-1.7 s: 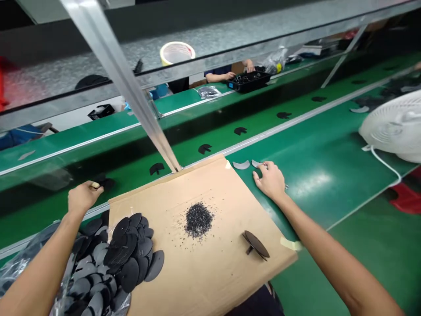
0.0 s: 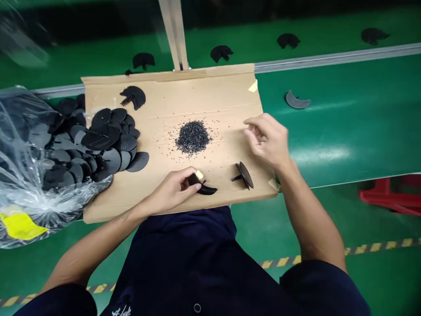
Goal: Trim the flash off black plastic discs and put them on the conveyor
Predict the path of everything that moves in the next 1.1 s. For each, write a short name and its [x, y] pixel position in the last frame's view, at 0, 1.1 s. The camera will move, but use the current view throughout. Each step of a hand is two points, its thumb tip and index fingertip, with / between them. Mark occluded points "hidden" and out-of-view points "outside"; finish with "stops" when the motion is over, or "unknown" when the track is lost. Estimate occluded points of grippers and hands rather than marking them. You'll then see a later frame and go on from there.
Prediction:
dark crescent-shaped plastic piece: [203, 187] [220, 185]
left hand: [200, 185]/[202, 182] [224, 181]/[229, 172]
right hand: [245, 132]/[242, 129] [335, 189]/[280, 188]

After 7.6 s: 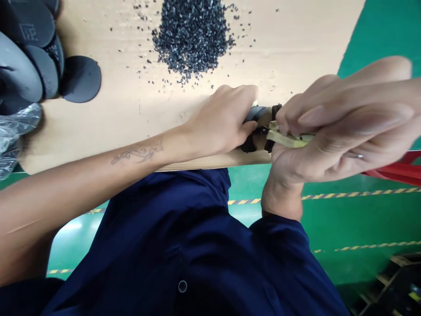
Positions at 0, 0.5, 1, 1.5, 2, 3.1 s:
dark crescent-shaped plastic piece: hidden [249, 128] [251, 127] [227, 119] [181, 160] [153, 117]
black plastic disc with stem: [275, 118] [275, 118] [275, 118] [252, 137] [237, 154] [219, 122]

